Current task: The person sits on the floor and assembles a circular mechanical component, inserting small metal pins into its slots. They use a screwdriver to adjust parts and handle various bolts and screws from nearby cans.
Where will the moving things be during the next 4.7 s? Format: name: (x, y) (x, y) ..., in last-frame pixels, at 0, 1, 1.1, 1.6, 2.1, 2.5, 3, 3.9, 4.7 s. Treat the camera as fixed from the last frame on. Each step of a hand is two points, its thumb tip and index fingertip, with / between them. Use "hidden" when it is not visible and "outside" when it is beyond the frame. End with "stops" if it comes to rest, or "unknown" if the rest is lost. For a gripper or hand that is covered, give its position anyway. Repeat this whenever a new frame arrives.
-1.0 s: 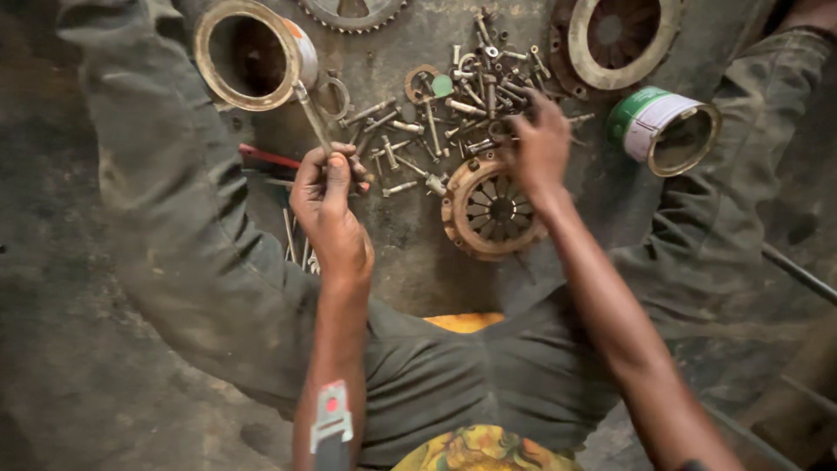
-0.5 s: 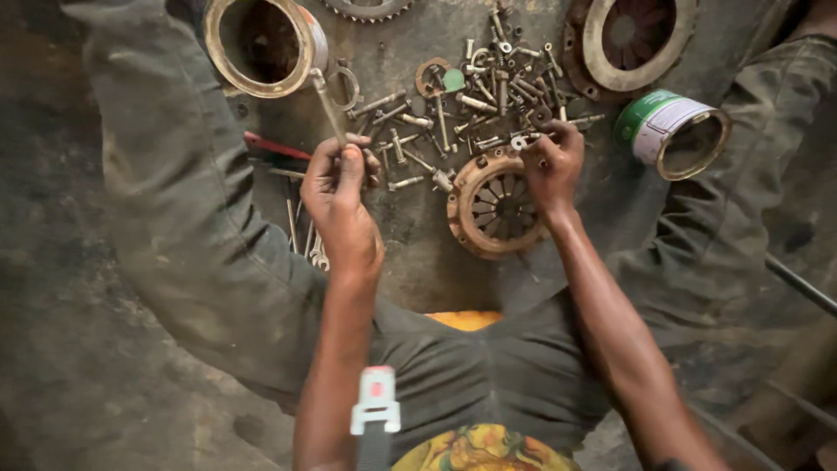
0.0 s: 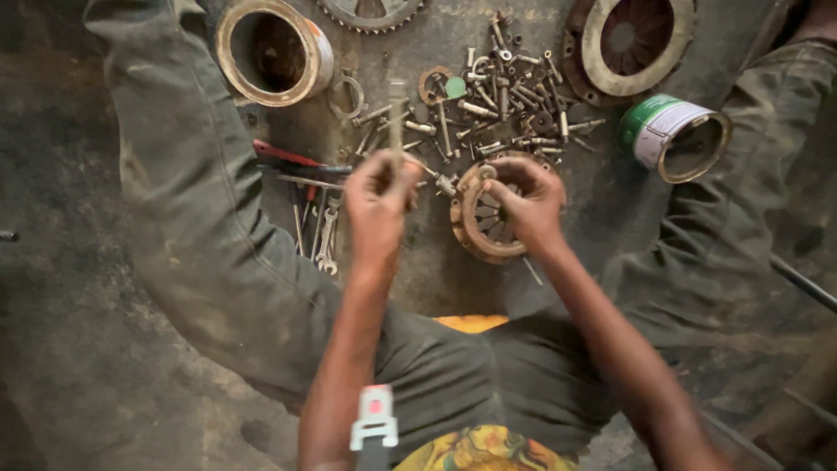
long steel bolt: (396, 120) (469, 165) (467, 163) (464, 165) (443, 154) (386, 119) (393, 128) (472, 174) (503, 166)
small metal washer: (488, 173) (483, 194) (483, 193) (479, 197) (488, 173) hidden hidden hidden hidden
left hand: (416, 168)/(419, 174) (474, 197)/(479, 199) (474, 197)/(479, 199) (477, 201)/(479, 201) (460, 183)/(459, 188) (397, 153)/(416, 160) (402, 159)/(418, 153) (457, 192)/(469, 183) (464, 167)/(481, 169)
right hand: (487, 184)/(493, 170) (487, 199)/(488, 180) (487, 199)/(487, 181) (492, 202)/(486, 180) (500, 181)/(495, 163) (542, 141)/(537, 123) (482, 93)/(493, 73) (507, 161)/(504, 129) (498, 177)/(495, 164)

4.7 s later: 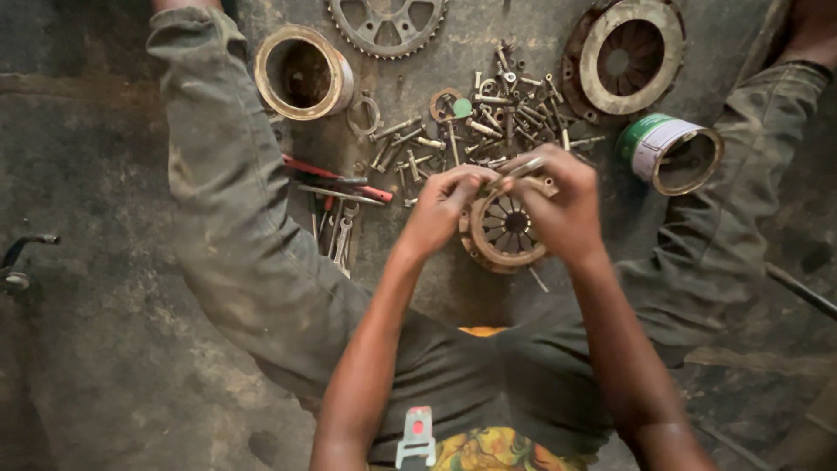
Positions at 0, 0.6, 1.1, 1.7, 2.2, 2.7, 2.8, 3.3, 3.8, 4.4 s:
long steel bolt: (515, 174) (613, 215) (646, 234) (643, 245) (613, 238) (580, 234) (573, 222) (575, 210) (581, 209) (591, 206)
light rusty clutch pressure plate: (513, 220) (513, 205) (519, 209) (519, 224) (518, 217) (535, 204) (530, 199) (514, 194) stops
left hand: (478, 176)/(495, 179) (477, 180)/(451, 170) (512, 250)/(465, 224) (549, 284)/(554, 244) (549, 277)/(530, 266) (568, 190)/(559, 193) (569, 189)/(564, 199) (560, 170)/(559, 174) (566, 171)/(553, 187) (571, 169)/(553, 190)
right hand: (510, 183)/(508, 171) (613, 211)/(623, 208) (649, 231)/(653, 233) (648, 238)/(653, 240) (614, 247)/(611, 240) (583, 227)/(587, 216) (575, 219)/(582, 198) (576, 198)/(582, 191) (582, 193)/(586, 189) (591, 193)/(591, 185)

